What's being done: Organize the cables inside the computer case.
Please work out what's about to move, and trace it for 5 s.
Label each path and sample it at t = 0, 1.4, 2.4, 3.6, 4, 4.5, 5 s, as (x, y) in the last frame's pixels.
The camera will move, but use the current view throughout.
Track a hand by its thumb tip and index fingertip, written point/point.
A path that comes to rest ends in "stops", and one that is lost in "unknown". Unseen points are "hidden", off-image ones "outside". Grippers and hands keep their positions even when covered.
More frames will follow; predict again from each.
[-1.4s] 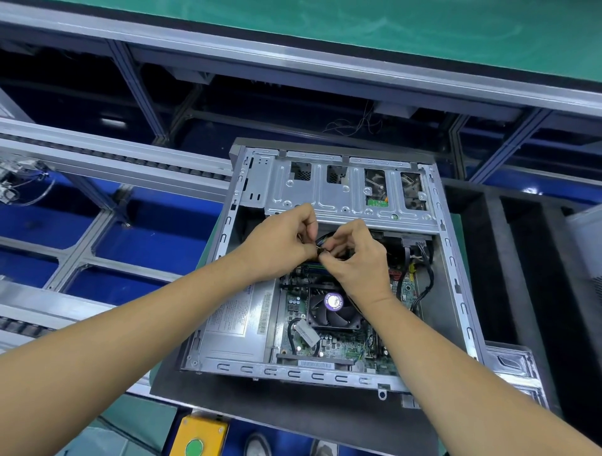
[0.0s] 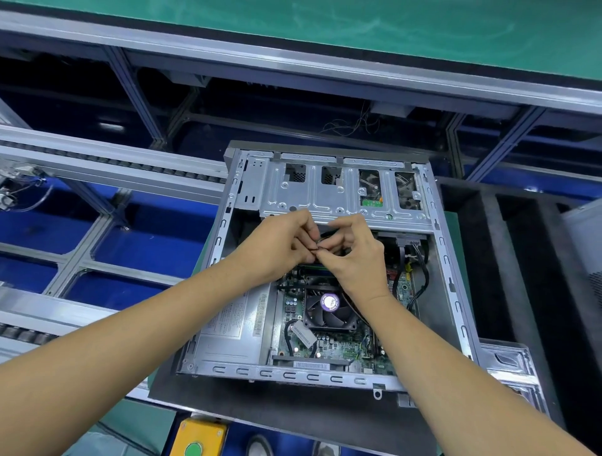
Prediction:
left hand: (310, 257)/(314, 241) (309, 242)/(315, 227) (307, 234)/(309, 232) (295, 238)/(309, 233) (294, 244)/(301, 242) (305, 240)/(292, 246) (285, 253)/(292, 245)
right hand: (316, 249)/(327, 223) (327, 246)/(332, 250) (336, 239)/(338, 245) (320, 249)/(330, 252) (333, 246)/(333, 254) (334, 250)/(336, 261) (335, 250)/(333, 263)

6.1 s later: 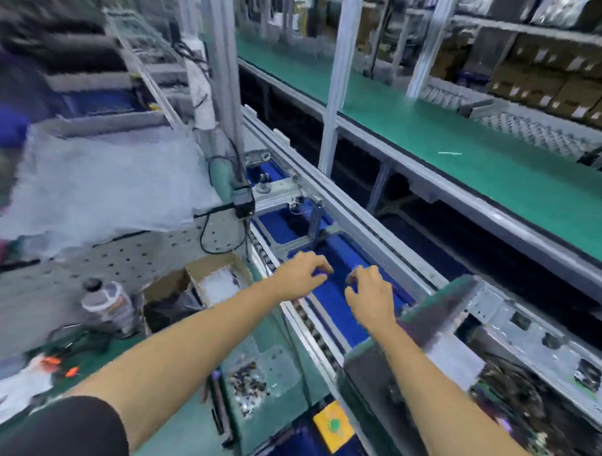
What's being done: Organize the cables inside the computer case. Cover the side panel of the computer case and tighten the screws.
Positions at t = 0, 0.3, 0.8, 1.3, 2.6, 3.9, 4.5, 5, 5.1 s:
translucent plastic air-cushion bag: (141, 179) (141, 179) (132, 182) (209, 189) (561, 439) (535, 418) (522, 413) (528, 413) (529, 415)
left hand: (322, 275)/(328, 271) (199, 250)/(204, 248) (117, 197)/(129, 187) (230, 254)/(244, 227) (515, 415)/(515, 382) (538, 394)/(508, 357) (525, 388)/(494, 353) (508, 395)/(485, 352) (508, 394)/(493, 349)
right hand: (350, 288)/(351, 283) (230, 272)/(233, 263) (186, 205)/(192, 199) (246, 198)/(234, 173) (546, 406)/(554, 390) (530, 445)/(582, 449) (539, 452)/outside (527, 450)/(565, 446) (523, 446)/(563, 445)

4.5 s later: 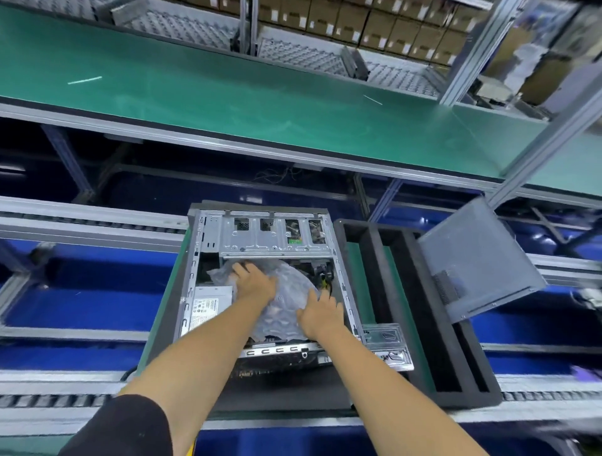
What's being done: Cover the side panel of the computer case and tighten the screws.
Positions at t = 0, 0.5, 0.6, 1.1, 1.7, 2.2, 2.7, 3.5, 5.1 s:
translucent plastic air-cushion bag: (275, 299) (277, 297) (279, 297) (284, 297) (299, 295) (299, 295) (299, 295) (299, 295) hidden
gray vented side panel: (478, 260) (478, 260) (478, 260) (478, 260) (478, 260) (478, 260) (474, 261) (455, 251) (266, 287)
left hand: (272, 274)/(244, 265) (265, 290)/(237, 270) (265, 289)/(240, 264) (278, 285)/(257, 268) (314, 277)/(300, 267) (322, 276)/(311, 261) (428, 249)/(422, 250) (484, 251)/(470, 249) (322, 382)/(319, 384)
right hand: (298, 308)/(313, 288) (293, 314)/(307, 287) (290, 314)/(307, 287) (300, 317)/(299, 283) (322, 266)/(318, 264) (356, 255)/(356, 255) (489, 249)/(516, 235) (494, 244)/(479, 244) (339, 300)/(343, 290)

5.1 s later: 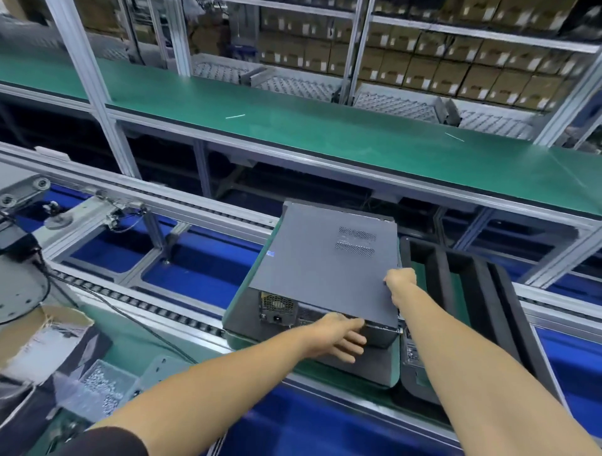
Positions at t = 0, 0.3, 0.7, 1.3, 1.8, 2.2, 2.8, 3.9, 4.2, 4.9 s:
gray vented side panel: (331, 261) (333, 260) (335, 257) (333, 256) (336, 256) (334, 256) (333, 254) (334, 254) (334, 255) (334, 248)
left hand: (364, 325)/(361, 333) (311, 264)/(313, 253) (310, 271)/(299, 250) (310, 270)/(298, 249) (312, 270)/(299, 247) (307, 265)/(296, 251) (290, 298)/(266, 249) (275, 279)/(267, 264) (273, 283)/(265, 266) (374, 296)/(367, 288)
right hand: (390, 279)/(396, 276) (404, 273)/(409, 266) (366, 275)/(369, 260) (361, 280)/(368, 260) (358, 280)/(366, 260) (375, 284)/(385, 275) (375, 323)/(396, 276) (375, 321)/(383, 279) (376, 317)/(384, 276) (442, 328)/(433, 321)

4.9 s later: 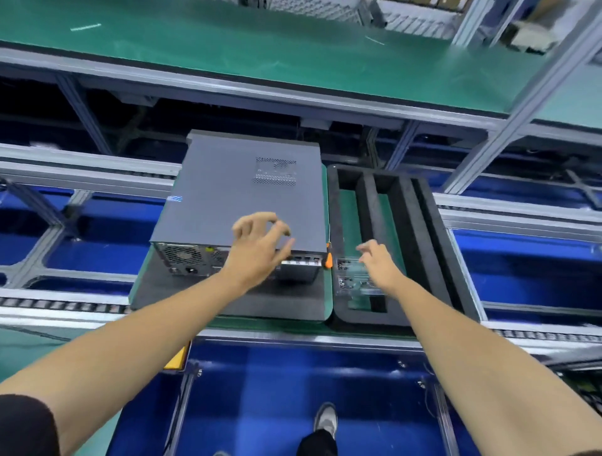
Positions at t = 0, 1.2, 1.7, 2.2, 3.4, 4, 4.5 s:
left hand: (289, 240)/(282, 233) (338, 279)/(339, 275) (336, 273)/(338, 274) (341, 270)/(343, 272) (347, 256)/(350, 258) (346, 282)/(342, 282) (339, 284)/(334, 281)
right hand: (367, 255)/(359, 249) (366, 284)/(365, 277) (366, 283)/(365, 276) (366, 282)/(364, 277) (369, 275)/(365, 273) (366, 279)/(364, 276) (366, 279)/(363, 276)

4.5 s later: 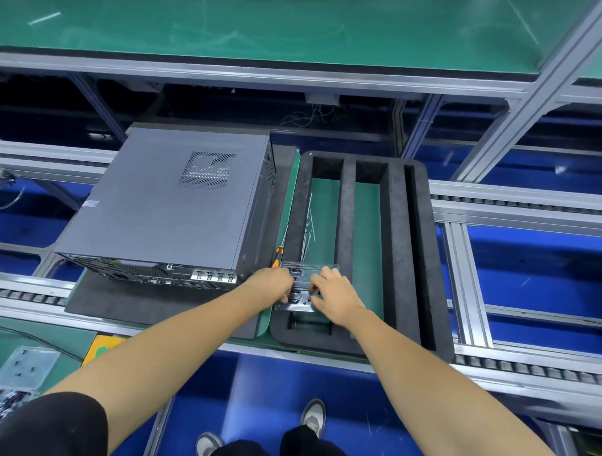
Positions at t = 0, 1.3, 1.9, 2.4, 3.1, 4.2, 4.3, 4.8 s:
orange-handled screwdriver: (279, 250) (279, 250) (279, 250) (279, 250) hidden (207, 222) (168, 236) (63, 271)
left hand: (282, 297)/(279, 292) (292, 273)/(292, 278) (295, 269)/(302, 273) (277, 255)/(285, 257) (276, 249)/(279, 247) (167, 204)/(169, 208) (135, 212)/(137, 216) (57, 234)/(60, 239)
right hand: (312, 294)/(312, 289) (313, 286)/(307, 277) (301, 276)/(305, 277) (294, 242)/(287, 238) (278, 254)/(270, 244) (214, 222)/(206, 221) (179, 233)/(170, 234) (85, 274)/(80, 276)

